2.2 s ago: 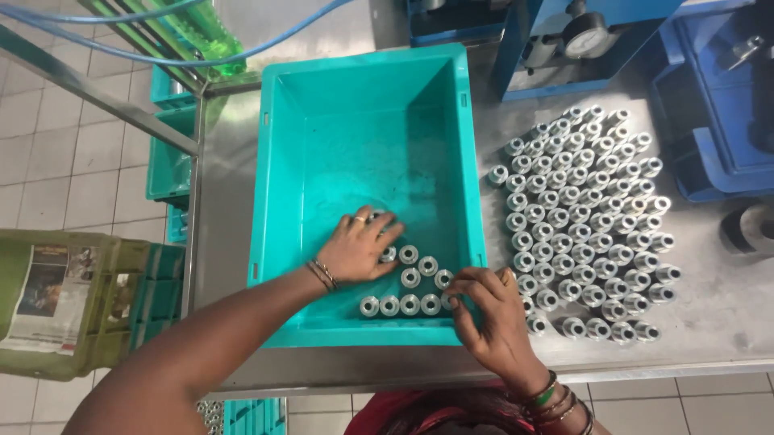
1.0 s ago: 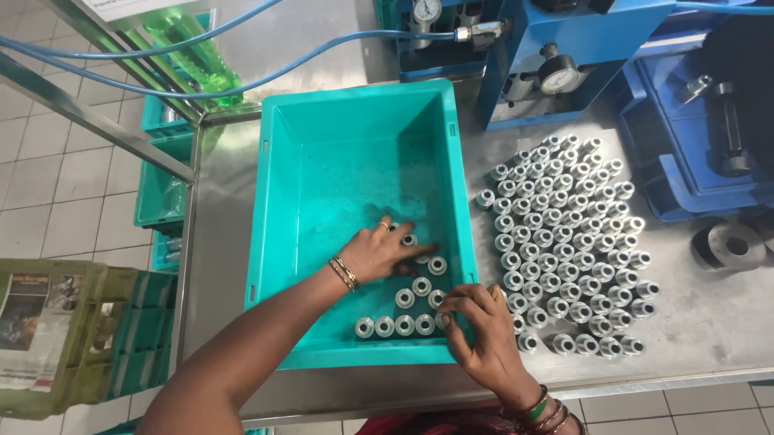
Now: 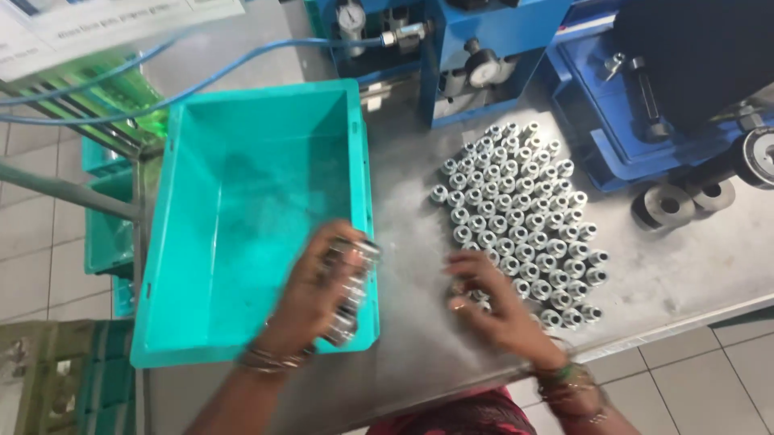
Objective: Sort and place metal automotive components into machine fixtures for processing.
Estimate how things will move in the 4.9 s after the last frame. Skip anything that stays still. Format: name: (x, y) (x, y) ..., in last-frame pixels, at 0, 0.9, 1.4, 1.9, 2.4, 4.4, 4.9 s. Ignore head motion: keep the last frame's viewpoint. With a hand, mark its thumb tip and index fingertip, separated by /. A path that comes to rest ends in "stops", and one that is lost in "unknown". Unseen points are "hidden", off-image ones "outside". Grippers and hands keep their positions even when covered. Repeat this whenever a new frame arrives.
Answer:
teal plastic crate: (258, 224) (258, 224) (235, 211) (245, 224) (261, 225) (241, 211) (241, 211)
first handful of steel bushings: (348, 275) (454, 296) (432, 291) hidden hidden hidden hidden
second handful of steel bushings: (301, 322) (301, 322) (294, 307) (314, 274) (334, 258) (432, 333) (414, 285)
left hand: (360, 259)/(361, 238) (442, 306)/(428, 277) (301, 316)/(296, 279) (329, 307)/(354, 264) (344, 291)/(358, 254) (414, 299)/(435, 295) (439, 274)/(427, 263)
right hand: (455, 304)/(447, 274) (499, 299)/(492, 281) (361, 357)/(350, 313) (386, 308)/(375, 289) (385, 308)/(374, 288) (494, 297)/(486, 284) unknown

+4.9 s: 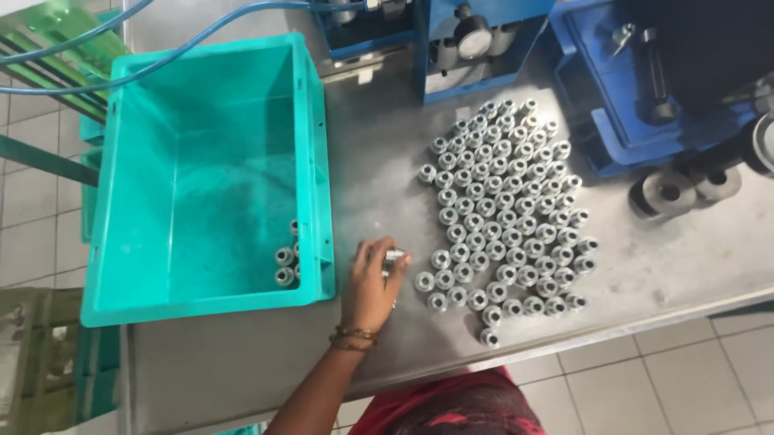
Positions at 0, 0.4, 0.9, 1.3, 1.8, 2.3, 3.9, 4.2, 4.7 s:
second handful of steel bushings: (391, 268) (415, 237) (415, 237) (415, 237) (415, 237) hidden hidden hidden hidden
third handful of steel bushings: (289, 259) (289, 259) (276, 262) (261, 272) (273, 252) (260, 284) hidden hidden hidden
steel bushing: hidden hidden hidden hidden hidden hidden (704, 205) outside outside
left hand: (407, 259)/(396, 246) (410, 233)/(391, 191) (280, 288)/(293, 225) (243, 296)/(273, 295) (276, 265)/(294, 261) (285, 294)/(287, 274) unknown

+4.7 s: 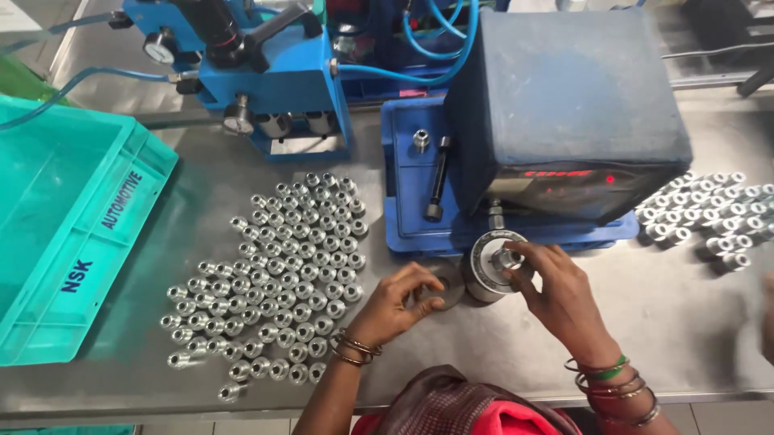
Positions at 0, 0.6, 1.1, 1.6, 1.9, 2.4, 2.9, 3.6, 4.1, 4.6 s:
small cluster of steel bushings: (218, 366) (204, 358) (230, 351) (250, 343) (252, 344) (286, 354) (313, 347) (330, 335) (335, 343) (335, 343)
steel bushing: (509, 259) (492, 258) (492, 258) (492, 258) (492, 258) (497, 258) (592, 267) (580, 293) stops
steel bushing: hidden hidden hidden hidden (385, 303) (382, 319) (382, 319) (373, 310) (472, 294) (489, 271)
left hand: (445, 310)/(440, 291) (222, 334)/(193, 331) (248, 332)/(215, 324) (282, 327)/(250, 319) (291, 330)/(252, 321) (323, 338)/(283, 328) (332, 338)/(294, 331) (349, 330)/(318, 324) (399, 396)/(385, 372) (430, 363)/(425, 342)
right hand: (509, 274)/(508, 244) (515, 304)/(508, 293) (361, 340)/(349, 309) (341, 329)/(339, 293) (372, 334)/(363, 303) (497, 262)/(502, 242) (605, 270)/(610, 256) (387, 327)/(373, 300) (476, 311)/(476, 276) (505, 277)/(502, 249)

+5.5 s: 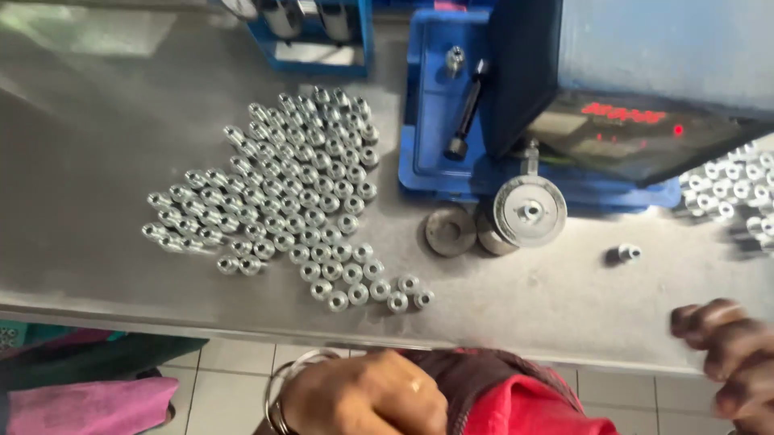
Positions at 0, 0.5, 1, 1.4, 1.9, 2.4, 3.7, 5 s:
steel bushing: (530, 211) (530, 211) (530, 211) (530, 211) (540, 222) (662, 244) hidden hidden
steel bushing: hidden hidden hidden hidden (392, 284) (491, 228) (531, 219) (523, 219)
left hand: outside (399, 382)/(398, 362) (404, 364)/(406, 347) (438, 349)/(440, 348) (433, 318)/(433, 305) (496, 241)/(490, 217) (429, 304)/(415, 283) (218, 240)/(216, 235)

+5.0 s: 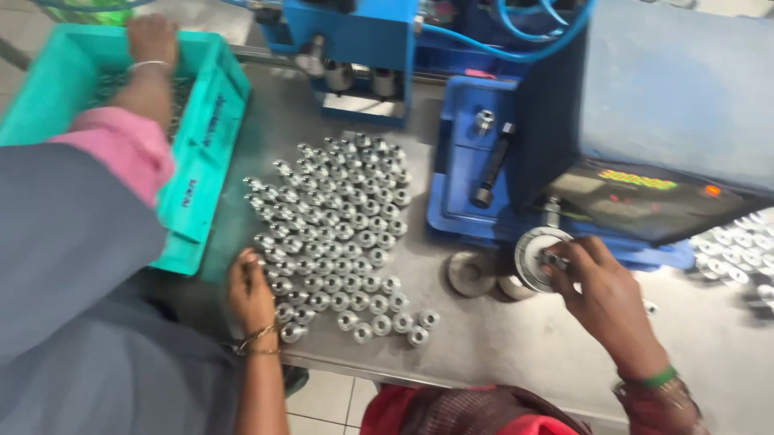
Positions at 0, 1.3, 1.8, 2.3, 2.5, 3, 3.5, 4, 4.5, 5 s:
steel bushing: (551, 259) (646, 313) hidden hidden hidden hidden hidden hidden hidden hidden
steel bushing: hidden (566, 255) (566, 257) (555, 258) (555, 260) (554, 260) (637, 279) (624, 308) hidden hidden
steel bushing: hidden hidden hidden (417, 334) (414, 333) (434, 336) (558, 260) (564, 254) (557, 259) (555, 261)
left hand: (255, 258)/(253, 252) (582, 274)/(581, 259) (566, 287)/(568, 252) (430, 350)/(435, 332) (418, 350)/(430, 338) (433, 347)/(435, 328) (560, 278)/(561, 257) (562, 271)/(578, 251) (417, 335)/(412, 315) (414, 338)/(409, 319)
right hand: (548, 272)/(555, 252) (618, 306)/(625, 290) (609, 301)/(616, 284) (557, 271)/(560, 250) (548, 271)/(563, 254) (547, 269)/(563, 252) (645, 289)/(659, 274) (614, 306)/(621, 295) (563, 278)/(563, 252) (550, 270)/(562, 251)

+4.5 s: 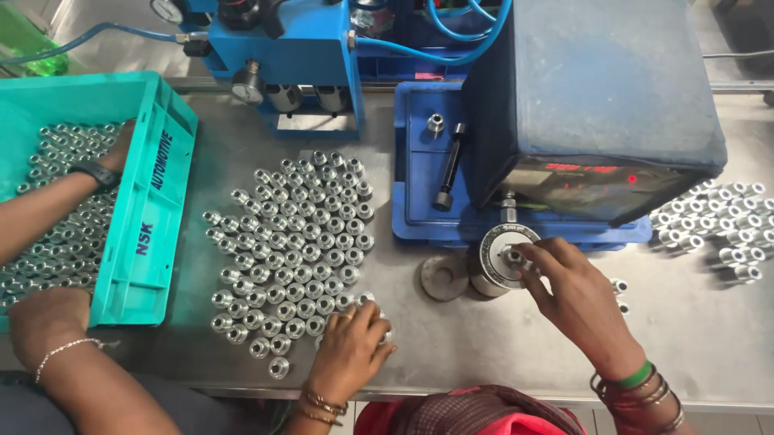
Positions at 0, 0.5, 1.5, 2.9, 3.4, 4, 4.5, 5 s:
steel bushing: (514, 256) (513, 258) (552, 243) hidden hidden hidden hidden hidden
steel bushing: hidden hidden hidden (530, 259) (533, 258) (524, 255) (516, 257) (516, 251)
left hand: (393, 349)/(386, 329) (391, 351)/(384, 333) (375, 336)/(379, 327) (538, 270)/(544, 250) (530, 267)/(540, 252) (382, 336)/(373, 306) (385, 334)/(365, 303) (386, 332)/(382, 306)
right hand: (522, 274)/(518, 249) (510, 268)/(518, 248) (557, 258)/(572, 227) (653, 257)/(671, 242) (638, 263)/(654, 247) (521, 276)/(516, 245) (516, 270)/(519, 248) (510, 264)/(522, 249)

